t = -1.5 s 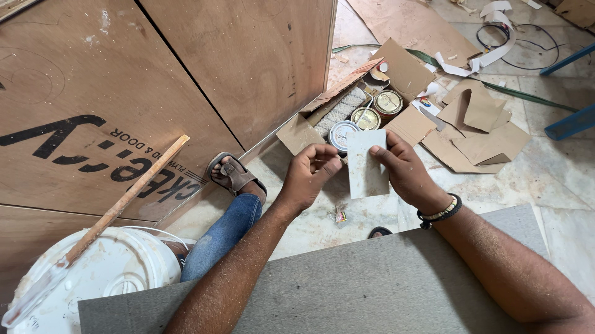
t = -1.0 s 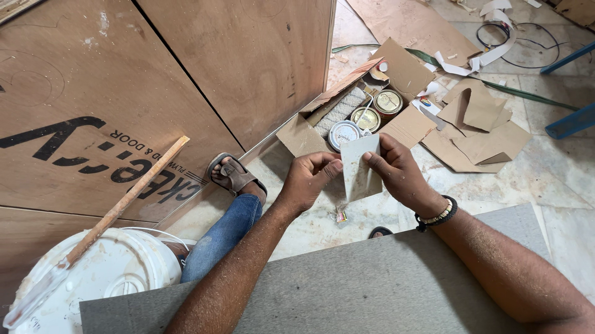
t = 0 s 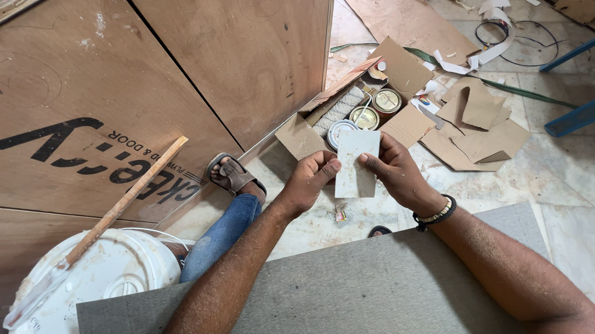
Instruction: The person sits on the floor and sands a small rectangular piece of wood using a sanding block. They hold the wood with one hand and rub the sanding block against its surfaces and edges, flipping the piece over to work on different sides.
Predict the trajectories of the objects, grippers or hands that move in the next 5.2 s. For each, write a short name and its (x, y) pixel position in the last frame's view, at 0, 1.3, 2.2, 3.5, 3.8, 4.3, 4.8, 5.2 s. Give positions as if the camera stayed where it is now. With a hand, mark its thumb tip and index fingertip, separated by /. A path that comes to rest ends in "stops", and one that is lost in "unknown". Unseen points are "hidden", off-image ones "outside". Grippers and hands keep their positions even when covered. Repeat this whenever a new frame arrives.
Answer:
left hand: (339, 162)/(343, 166) (338, 168)/(344, 164) (322, 151)/(334, 169) (342, 165)/(344, 168) stops

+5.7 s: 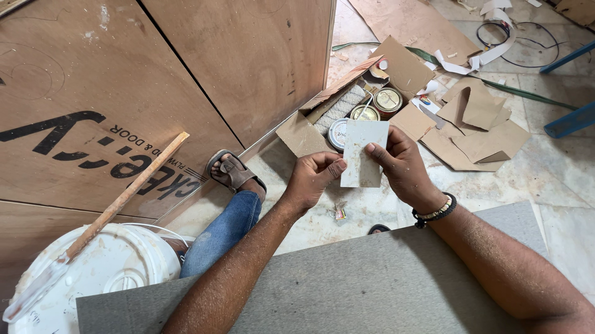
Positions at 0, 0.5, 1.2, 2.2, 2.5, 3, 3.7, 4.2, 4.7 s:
small gray rectangular laminate piece: (363, 154) (363, 155) (368, 152) (351, 178) (352, 175) (369, 156) (352, 174) (356, 179) (360, 167)
left hand: (344, 163)/(347, 164) (344, 162)/(345, 165) (325, 147)/(331, 164) (332, 151)/(341, 147) (329, 152)/(330, 148) (314, 144)/(318, 148) (337, 159)/(340, 159) (341, 166)/(337, 172) (334, 157)/(324, 167)
right hand: (371, 146)/(367, 133) (371, 146)/(366, 135) (376, 142)/(372, 131) (353, 171)/(347, 161) (354, 167)/(351, 152) (372, 146)/(370, 137) (356, 165)/(356, 153) (355, 170)/(353, 160) (363, 156)/(365, 146)

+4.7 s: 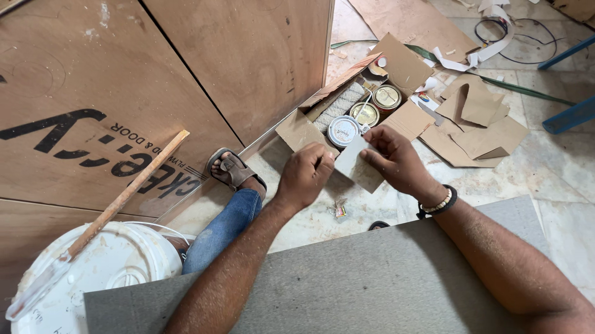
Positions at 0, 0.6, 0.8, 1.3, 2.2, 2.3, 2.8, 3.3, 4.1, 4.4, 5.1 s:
small gray rectangular laminate piece: (360, 164) (353, 170) (352, 172) (352, 174) (352, 173) (352, 173) (353, 174) (357, 177) (351, 169) (357, 164) (368, 166)
left hand: (334, 154)/(324, 164) (340, 160)/(341, 158) (342, 158)/(345, 161) (341, 157)/(345, 165) (340, 154)/(345, 163) (340, 153)/(345, 163) (335, 152)/(342, 161) (343, 162)/(351, 163) (336, 157)/(341, 162) (325, 147)/(328, 155) (351, 162)/(331, 139)
right hand: (363, 153)/(365, 142) (354, 161)/(356, 153) (353, 162)/(354, 154) (353, 162)/(352, 155) (353, 161)/(353, 152) (353, 161)/(352, 152) (355, 161)/(353, 155) (358, 161)/(351, 156) (342, 196)/(338, 140) (351, 172)/(345, 132) (386, 147)/(345, 158)

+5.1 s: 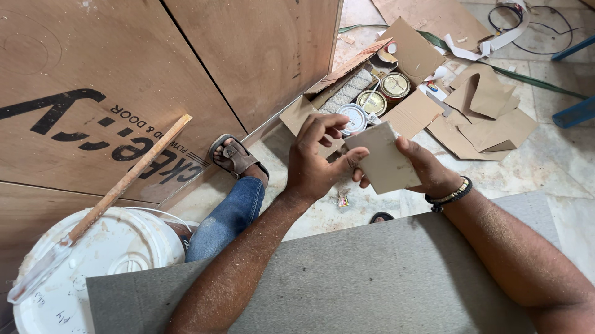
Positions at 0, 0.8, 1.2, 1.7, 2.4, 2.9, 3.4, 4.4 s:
small gray rectangular laminate piece: (382, 158) (382, 166) (377, 175) (379, 172) (361, 155) (351, 131) stops
left hand: (365, 153)/(344, 128) (350, 142)/(348, 143) (363, 158)/(351, 146) (360, 145)/(355, 146) (349, 140)/(346, 147) (335, 135)/(333, 127) (344, 145)/(350, 145) (351, 152)/(356, 152)
right hand: (403, 138)/(356, 148) (397, 153)/(352, 157) (387, 161)/(351, 171) (387, 141)/(349, 170) (381, 138)/(368, 139) (366, 147)/(367, 130) (350, 151)/(372, 94) (354, 139)/(374, 80)

